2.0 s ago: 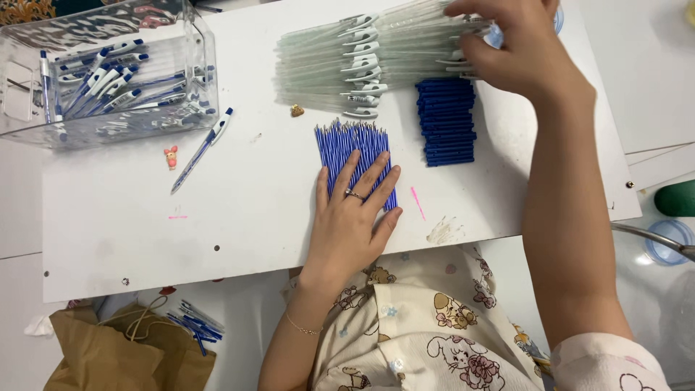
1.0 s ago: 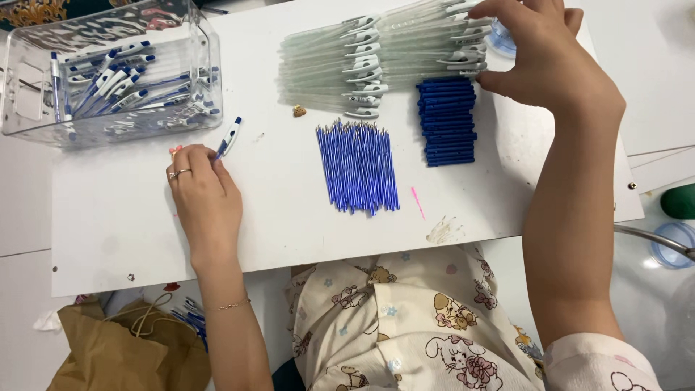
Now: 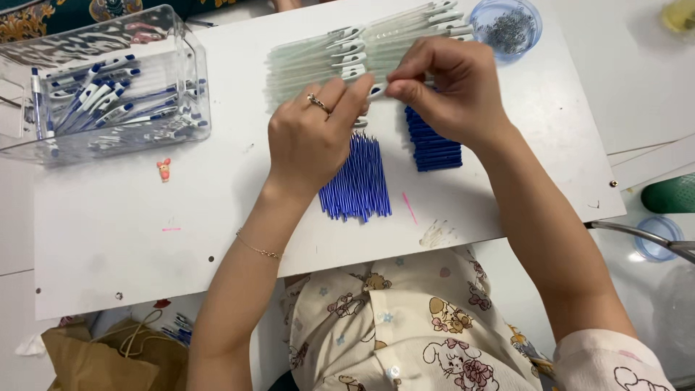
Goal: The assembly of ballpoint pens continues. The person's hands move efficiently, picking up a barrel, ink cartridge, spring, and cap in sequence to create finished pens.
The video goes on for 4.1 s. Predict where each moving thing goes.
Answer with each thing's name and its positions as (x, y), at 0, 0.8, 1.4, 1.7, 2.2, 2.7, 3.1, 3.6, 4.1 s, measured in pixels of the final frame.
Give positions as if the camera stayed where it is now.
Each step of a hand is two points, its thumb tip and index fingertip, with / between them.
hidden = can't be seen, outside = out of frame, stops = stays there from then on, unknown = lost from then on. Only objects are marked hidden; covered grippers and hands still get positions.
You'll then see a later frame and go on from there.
clear pen barrel with white clip: (339, 104) (306, 99) (308, 104) (309, 107) (361, 134) (367, 140) stops
dark blue pen plunger: (389, 85) (430, 70) (429, 115) (429, 115) (437, 116) (433, 115) hidden hidden hidden
left hand: (348, 90)/(368, 79) (298, 107)/(342, 73) (319, 100)/(342, 81) (329, 100)/(342, 82) (381, 132)/(401, 124) (387, 136)/(411, 131) (396, 134)/(413, 124) (385, 132)/(412, 121) (387, 132)/(410, 121)
right hand: (388, 86)/(399, 85) (452, 75)/(457, 68) (454, 115)/(457, 119) (454, 115)/(457, 118) (470, 115)/(475, 116) (472, 115)/(472, 117) (475, 111)/(476, 110) (478, 103)/(471, 105) (474, 104)/(469, 102)

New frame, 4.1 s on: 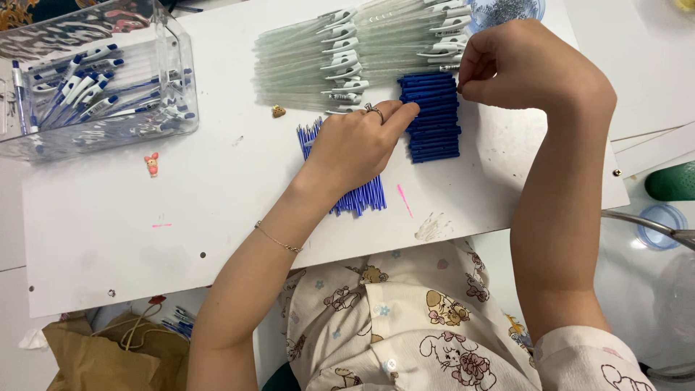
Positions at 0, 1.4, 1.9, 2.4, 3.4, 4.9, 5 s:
clear pen barrel with white clip: (361, 127) (359, 128) (356, 139) (358, 140) (334, 109) (239, 89) (238, 88)
blue ink refill: hidden hidden hidden hidden (378, 88) (334, 174) (334, 175)
left hand: (383, 122)/(407, 111) (387, 121)/(405, 112) (392, 135)/(402, 119) (390, 135)/(404, 120) (390, 96)/(395, 82) (294, 65)/(287, 73) (291, 65)/(286, 73)
right hand: (474, 91)/(469, 90) (476, 86)/(466, 87) (472, 117)/(482, 117) (467, 118)/(478, 116) (405, 84)/(403, 76) (327, 188)/(360, 197) (329, 194)/(361, 200)

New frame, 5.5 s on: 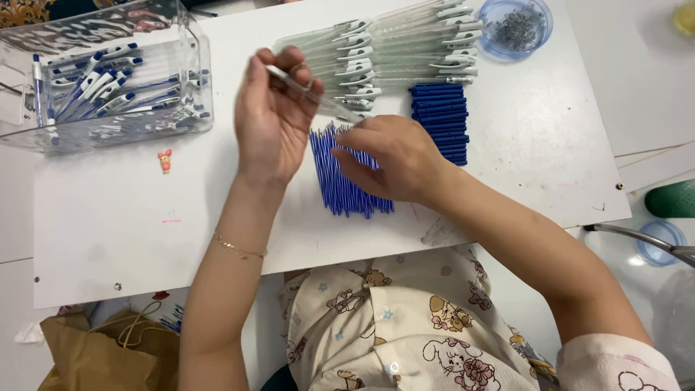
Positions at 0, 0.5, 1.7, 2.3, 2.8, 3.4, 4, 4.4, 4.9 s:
clear pen barrel with white clip: (313, 95) (345, 118) (426, 7) (419, 17) (416, 17) (412, 16) (417, 11) stops
bunch of blue and white pens: (122, 89) (122, 89) (122, 89) (122, 89) (122, 89) (122, 89) (129, 85) (142, 88) (108, 66)
left hand: (257, 58)/(271, 62) (329, 86)/(348, 90) (373, 228)/(392, 163) (376, 223)/(396, 173) (376, 229)/(395, 176) (299, 150)/(297, 98) (157, 110)/(150, 61) (157, 109)/(151, 83) (129, 74)/(139, 45)
right hand: (339, 152)/(342, 149) (352, 108)/(343, 101) outside/(533, 4) (433, 5)/(426, 10) (429, 11)/(415, 13) (427, 5)/(414, 6) outside/(425, 4) outside/(459, 5) (466, 6)/(459, 25)

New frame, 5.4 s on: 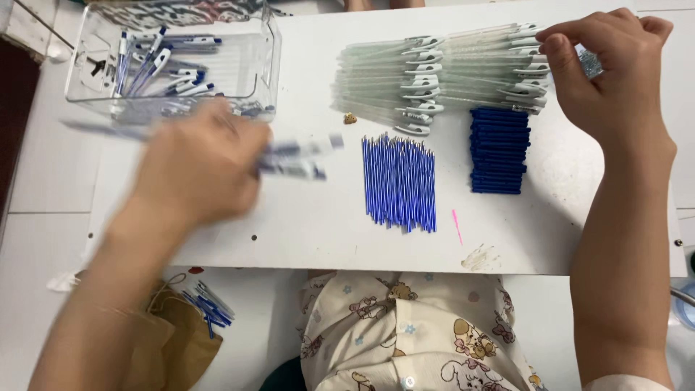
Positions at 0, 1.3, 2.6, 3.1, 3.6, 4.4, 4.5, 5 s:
bunch of blue and white pens: (223, 150) (250, 172) stops
clear pen barrel with white clip: hidden hidden (303, 124) (371, 112) (344, 95) (320, 96) stops
dark blue pen plunger: hidden hidden (358, 130) (429, 116) (437, 93) (498, 113) stops
blue ink refill: hidden hidden hidden hidden (381, 93) (364, 92) stops
left hand: (239, 152)/(242, 155) (253, 124)/(227, 111) (352, 131)/(349, 128) (427, 120)/(425, 106) (388, 102)/(383, 97) (362, 86)/(366, 95) (362, 86)/(365, 95) (364, 91)/(365, 101)
right hand: (551, 35)/(539, 46) (532, 55)/(528, 66) (468, 81)/(461, 84) (425, 112)/(424, 117) (462, 93)/(469, 91) (529, 116)/(519, 114) (525, 119)/(513, 116) (517, 114)/(507, 111)

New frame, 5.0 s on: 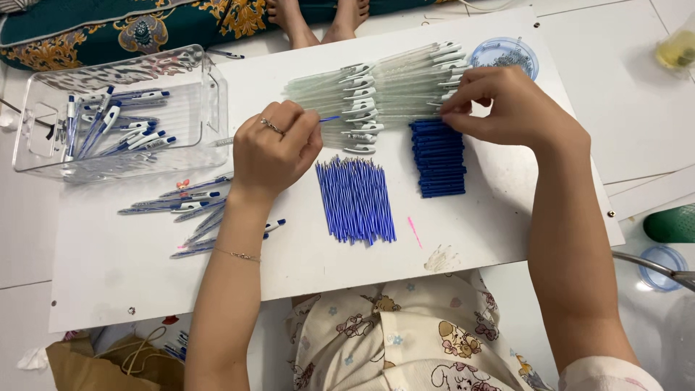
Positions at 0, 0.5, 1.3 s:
clear pen barrel with white clip: (268, 131) (301, 149) (254, 127)
blue ink refill: (311, 123) (345, 148) (357, 197)
left hand: (307, 118)/(310, 127) (362, 151)/(354, 147) (305, 114)/(302, 119)
right hand: (450, 119)/(441, 118) (370, 148)/(371, 147) (349, 203)/(355, 208)

